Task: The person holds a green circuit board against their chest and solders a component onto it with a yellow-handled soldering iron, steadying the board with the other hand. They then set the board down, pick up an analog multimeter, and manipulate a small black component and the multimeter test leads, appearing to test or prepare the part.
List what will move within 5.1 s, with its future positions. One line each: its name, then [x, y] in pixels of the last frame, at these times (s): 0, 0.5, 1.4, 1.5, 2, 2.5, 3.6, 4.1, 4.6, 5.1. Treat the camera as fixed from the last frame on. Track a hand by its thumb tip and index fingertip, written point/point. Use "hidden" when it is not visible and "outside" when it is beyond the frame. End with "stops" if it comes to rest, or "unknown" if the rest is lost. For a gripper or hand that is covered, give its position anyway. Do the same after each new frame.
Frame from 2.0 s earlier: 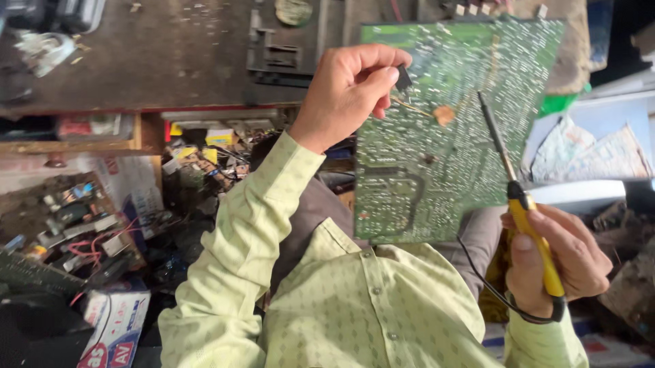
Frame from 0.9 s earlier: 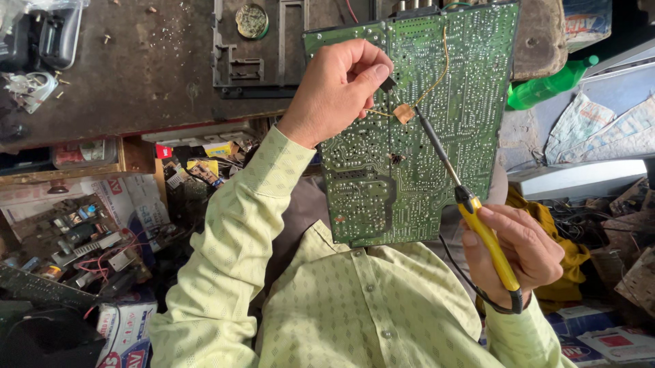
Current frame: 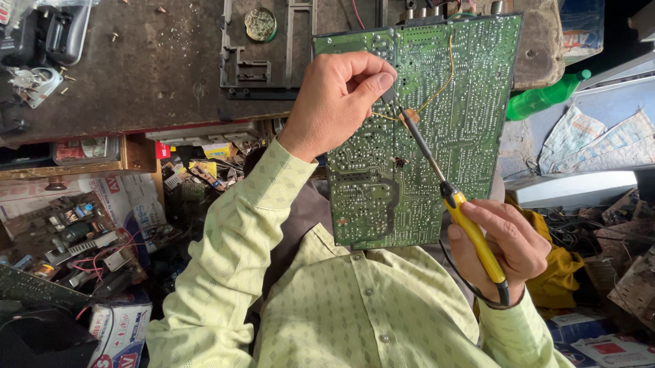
yellow-handled soldering iron: [453, 199] [446, 202] [445, 202] [444, 203] [525, 243] [356, 246] [226, 71] [333, 182] [367, 194] [366, 193]
small black transistor: [388, 94] [385, 96] [386, 95] [386, 96] [254, 104] [111, 120] [190, 98] [228, 104] [276, 106] [279, 112]
left hand: [390, 77]/[393, 78] [385, 80]/[390, 81] [384, 77]/[390, 83] [382, 76]/[388, 82] [239, 109]/[241, 101] [105, 131]/[106, 121] [183, 104]/[188, 96] [218, 112]/[222, 104] [267, 116]/[266, 106] [271, 125]/[269, 113]
right hand: [455, 220]/[470, 201] [448, 222]/[457, 205] [448, 222]/[454, 207] [447, 222]/[452, 205] [528, 257]/[527, 232] [356, 267]/[365, 251] [226, 83]/[230, 66] [343, 202]/[355, 182] [380, 212]/[384, 195] [378, 209]/[383, 194]

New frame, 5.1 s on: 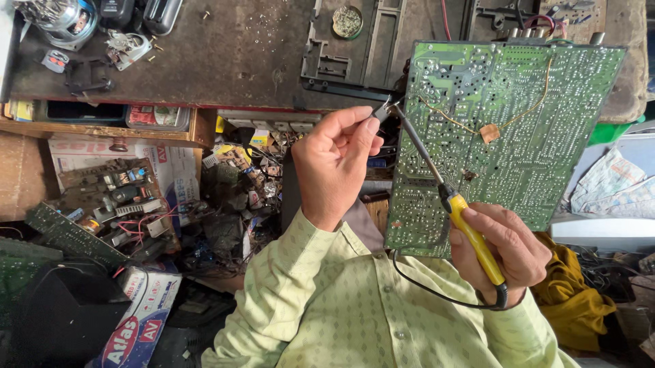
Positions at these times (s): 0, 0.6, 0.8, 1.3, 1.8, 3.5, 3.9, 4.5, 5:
yellow-handled soldering iron: [452, 202] [454, 203] [454, 202] [447, 200] [353, 152] [298, 221] [317, 188] [354, 123] [327, 61]
small black transistor: [381, 112] [382, 115] [383, 113] [380, 114] [268, 111] hidden [204, 127] [224, 109] [232, 101]
left hand: [372, 124]/[370, 112] [373, 124]/[371, 112] [374, 124]/[372, 112] [372, 125]/[368, 113] [259, 122]/[260, 114] [225, 126]/[225, 128] [197, 134]/[195, 117] [218, 117]/[218, 104] [222, 107]/[229, 98]
right hand: [462, 219]/[473, 206] [459, 218]/[471, 207] [458, 220]/[471, 208] [451, 221]/[463, 205] [366, 168]/[364, 149] [287, 259]/[290, 246] unknown

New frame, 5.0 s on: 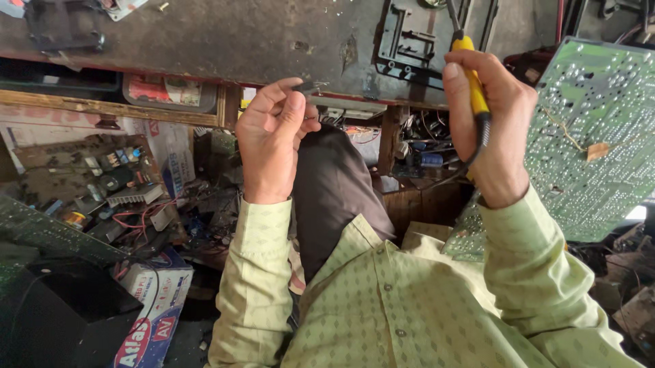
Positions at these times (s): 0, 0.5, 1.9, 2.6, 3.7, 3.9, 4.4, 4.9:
yellow-handled soldering iron: [466, 56] [482, 166] [524, 185] [517, 165] outside outside hidden hidden
small black transistor: [305, 88] [340, 53] [443, 66] [326, 55] hidden hidden [420, 67] outside
left hand: [295, 97]/[298, 82] [331, 55]/[335, 35] [438, 68]/[439, 45] [316, 64]/[317, 43] unknown
right hand: [459, 71]/[456, 65] [482, 198]/[474, 180] [531, 206]/[549, 189] [488, 183]/[512, 164] outside [630, 288]/[642, 295] [514, 188]/[514, 192] [536, 170]/[536, 174]

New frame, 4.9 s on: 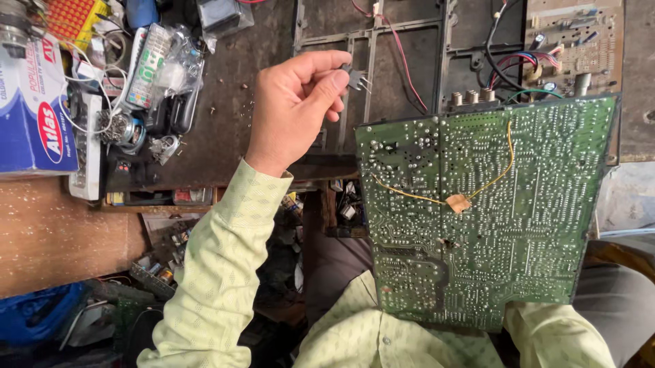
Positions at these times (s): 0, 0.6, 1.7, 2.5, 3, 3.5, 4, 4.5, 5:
small black transistor: [351, 76] [298, 130] [286, 262] [439, 257] [421, 253] [408, 252] [402, 253] [405, 251] [396, 256]
left hand: [344, 75]/[349, 60] [274, 128]/[287, 121] [278, 265]/[286, 244] [425, 266]/[442, 245] [411, 241]/[420, 247] [398, 236]/[403, 244] stops
right hand: [514, 221]/[514, 226] [581, 232]/[577, 233] [311, 305]/[310, 294] [451, 279]/[439, 267] [423, 278]/[422, 253] [416, 276]/[414, 253] [412, 269]/[414, 253] [420, 264]/[417, 257] [399, 277]/[412, 253]

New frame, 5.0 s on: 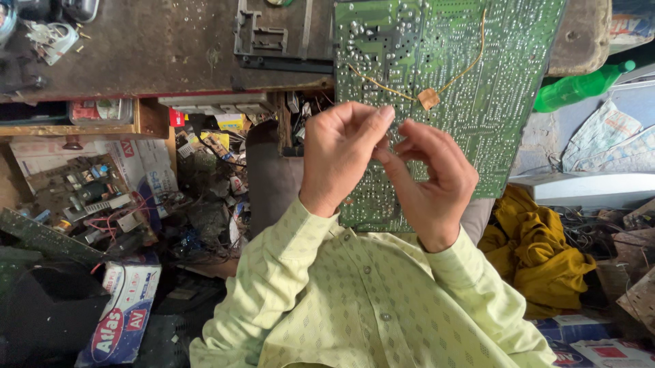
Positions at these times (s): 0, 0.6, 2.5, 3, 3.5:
small black transistor: [387, 133] [406, 56] hidden hidden hidden
left hand: [388, 109]/[389, 122] [329, 114]/[329, 105] unknown
right hand: [390, 153]/[406, 124] [394, 80]/[405, 68] outside outside outside

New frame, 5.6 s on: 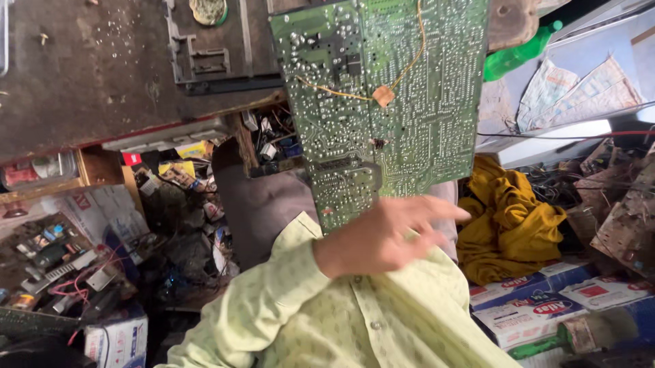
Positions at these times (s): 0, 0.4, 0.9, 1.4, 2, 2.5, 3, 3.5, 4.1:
small black transistor: [354, 64] [354, 64] [354, 64] [354, 64] [354, 64] [327, 59] [294, 52] [309, 98] [343, 117]
analog multimeter with test leads: hidden hidden [257, 127] outside [408, 143] [497, 137] [447, 106] [367, 55] [365, 81]
left hand: [440, 245]/[462, 215] [435, 198]/[424, 139] [227, 154]/[201, 121] outside [394, 114]/[384, 107] [370, 66]/[334, 78] [308, 55]/[291, 62] [322, 110]/[313, 84] [359, 127]/[347, 110]

